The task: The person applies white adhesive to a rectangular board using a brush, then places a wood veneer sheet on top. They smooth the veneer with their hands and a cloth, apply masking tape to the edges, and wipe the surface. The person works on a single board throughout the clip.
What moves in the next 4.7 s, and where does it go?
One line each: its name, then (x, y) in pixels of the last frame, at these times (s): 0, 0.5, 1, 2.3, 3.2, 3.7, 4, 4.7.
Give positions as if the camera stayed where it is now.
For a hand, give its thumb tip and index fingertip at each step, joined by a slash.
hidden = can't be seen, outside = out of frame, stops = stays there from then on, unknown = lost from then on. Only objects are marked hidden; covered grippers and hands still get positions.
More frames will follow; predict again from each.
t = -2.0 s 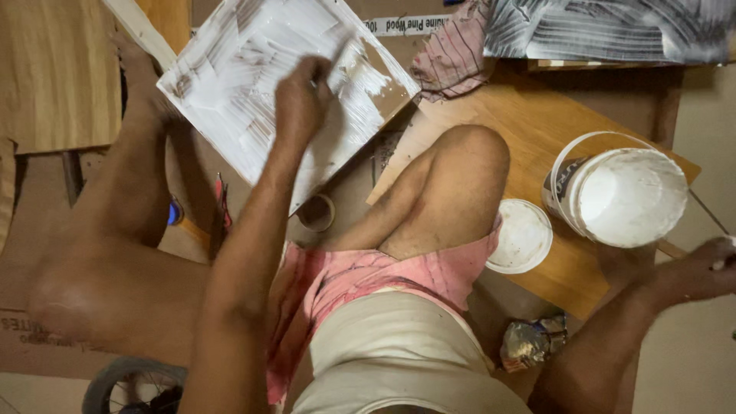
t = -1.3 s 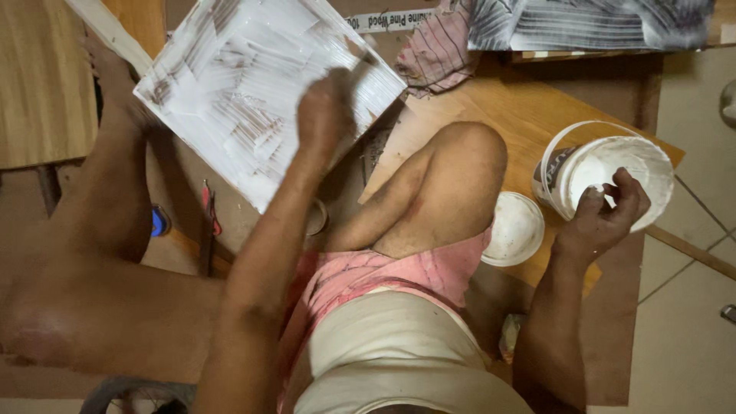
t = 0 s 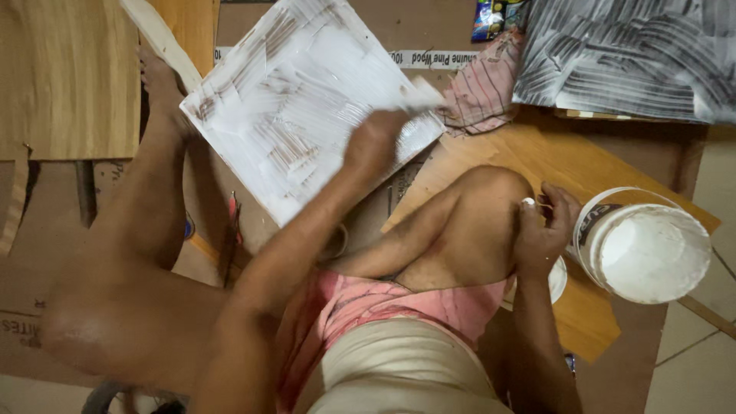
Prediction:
glue spreader (small laminate scrap): (419, 100) (438, 86) (312, 63) (298, 193) (293, 236) (250, 206) (198, 141) (189, 120)
left hand: (389, 118)/(406, 108) (413, 109)/(426, 100) (304, 92)/(307, 74) (286, 220)/(292, 209) (290, 259)/(294, 248) (241, 224)/(242, 215) (187, 154)/(184, 145) (184, 132)/(190, 122)
right hand: (528, 207)/(543, 190) (508, 195)/(526, 179) (512, 186)/(527, 172) (517, 174)/(529, 154) (521, 168)/(535, 150) (518, 165)/(535, 150) (516, 172)/(529, 154) (507, 166)/(519, 153)

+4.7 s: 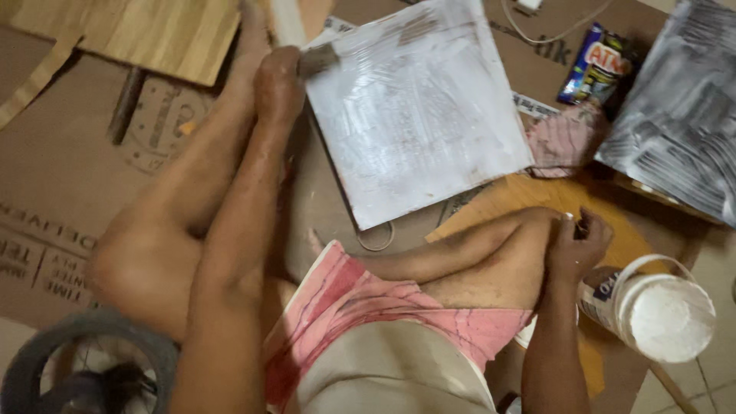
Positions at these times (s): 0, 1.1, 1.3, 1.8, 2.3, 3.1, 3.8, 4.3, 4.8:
glue spreader (small laminate scrap): (319, 58) (547, 130) (488, 36) (478, 133) (487, 139) (473, 142) (624, 207) (704, 293) (674, 303)
round white bucket lid: (526, 334) (526, 334) (526, 334) (526, 334) (508, 290) (683, 305) (683, 298) (637, 286) (637, 286)
left hand: (308, 67)/(317, 60) (495, 127)/(510, 127) (455, 68)/(464, 63) (440, 147)/(443, 139) (453, 150)/(456, 141) (440, 154)/(440, 144) (590, 205)/(589, 198) (605, 162)/(606, 157) (601, 109)/(600, 113)
right hand: (569, 218)/(583, 211) (560, 221)/(572, 214) (551, 218)/(566, 215) (537, 251)/(557, 248) (524, 315)/(528, 313) (634, 283)/(666, 277) (637, 303)/(663, 301) (639, 292)/(664, 288) (589, 247)/(610, 239)

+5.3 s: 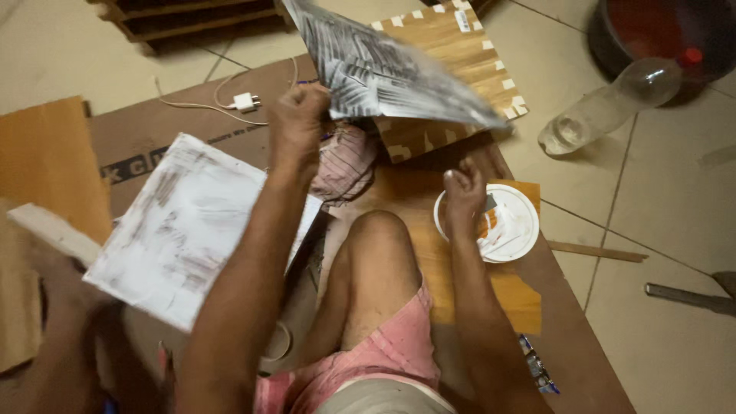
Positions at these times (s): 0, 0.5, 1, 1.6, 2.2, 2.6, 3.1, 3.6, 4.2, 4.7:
wood veneer sheet with glue-coated dark back: (385, 71) (287, 202) (191, 274) outside (22, 291) (155, 274) (198, 250) (197, 243) (200, 243) (216, 250)
left hand: (323, 92)/(327, 98) (87, 247)/(75, 272) outside outside (43, 360)/(69, 352) (125, 339)/(118, 331) (164, 328)/(157, 321) (172, 329)/(163, 321) (177, 328)/(168, 321) (192, 316)/(184, 314)
right hand: (446, 175)/(460, 162) (404, 178)/(411, 163) (396, 161)/(405, 151) (249, 90)/(268, 83) (222, 48)/(243, 74) unknown

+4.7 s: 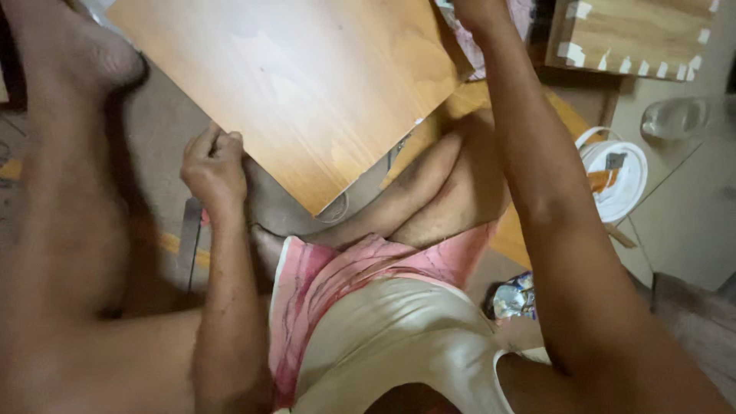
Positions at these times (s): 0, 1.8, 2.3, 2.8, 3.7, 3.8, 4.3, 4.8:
wood veneer sheet with glue-coated dark back: (299, 69) (320, 97) (321, 101) (319, 100) (322, 49) (315, 33) (297, 12) (306, 10)
box-like wooden board coated with white glue: (301, 184) (301, 184) (301, 184) (301, 184) (301, 184) (301, 184) (301, 184) (300, 11)
left hand: (232, 134)/(218, 125) (257, 143)/(244, 136) (271, 156)/(258, 141) (271, 159)/(254, 142) (240, 146)/(227, 137) (210, 121)/(195, 113) outside outside

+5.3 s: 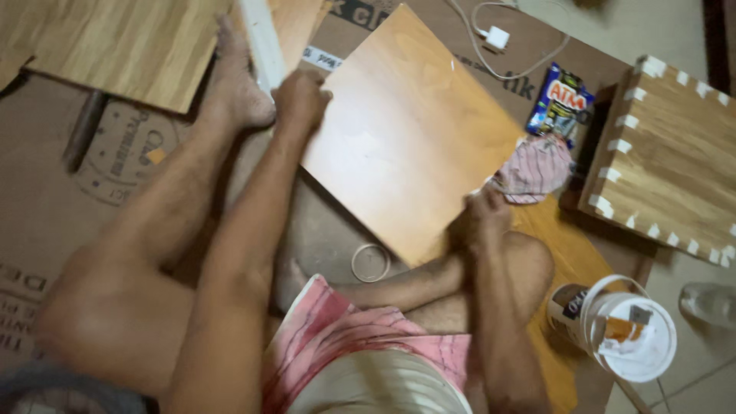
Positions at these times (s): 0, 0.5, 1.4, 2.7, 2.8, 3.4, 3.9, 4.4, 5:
wood veneer sheet with glue-coated dark back: (408, 132) (405, 143) (404, 131) (409, 145) (410, 151) (404, 164) (401, 168) (405, 162) (397, 180)
box-like wooden board coated with white glue: (408, 138) (393, 151) hidden hidden hidden hidden hidden hidden hidden
left hand: (329, 96)/(321, 83) (324, 181)/(313, 169) (330, 94)/(318, 83) (321, 141)/(311, 124) (315, 174)/(306, 158) (321, 229)/(310, 216) (319, 232)/(315, 222) (320, 235)/(313, 221) (315, 244)/(316, 225)
right hand: (472, 198)/(477, 188) (489, 150)/(496, 136) (486, 142)/(512, 127) (484, 143)/(506, 127) (488, 155)/(510, 142) (478, 211)/(503, 197) (475, 213)/(503, 197) (501, 220)/(509, 207) (490, 241)/(496, 226)

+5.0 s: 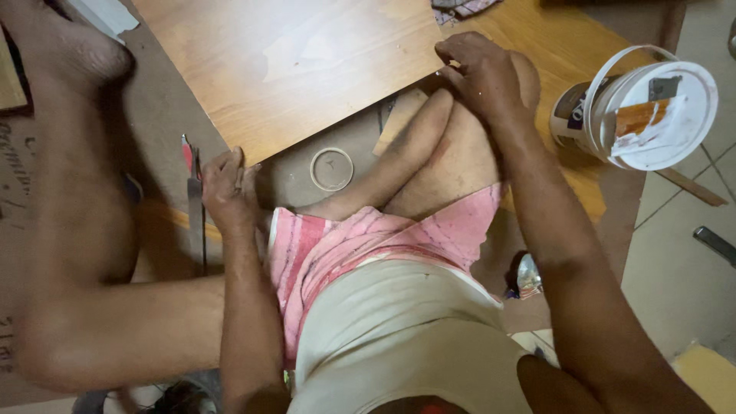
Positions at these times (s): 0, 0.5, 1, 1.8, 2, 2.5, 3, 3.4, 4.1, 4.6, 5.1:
wood veneer sheet with glue-coated dark back: (293, 46) (310, 61) (312, 57) (283, 19) (287, 27) (296, 34) (285, 26) outside outside outside outside
left hand: (253, 169)/(237, 149) (248, 163)/(235, 147) (250, 160)/(234, 144) (247, 169)/(229, 152) (248, 166)/(224, 149) (249, 164)/(223, 151) (239, 164)/(221, 150) (234, 153)/(227, 146) (217, 111)/(196, 100) (200, 104)/(194, 95) (191, 101)/(189, 93)
right hand: (442, 71)/(441, 46) (440, 61)/(442, 45) (446, 63)/(444, 47) (438, 64)/(437, 45) (443, 65)/(441, 52) (443, 65)/(442, 49) (443, 64)/(440, 46) (449, 51)/(446, 32) (447, 45)/(446, 15) outside outside

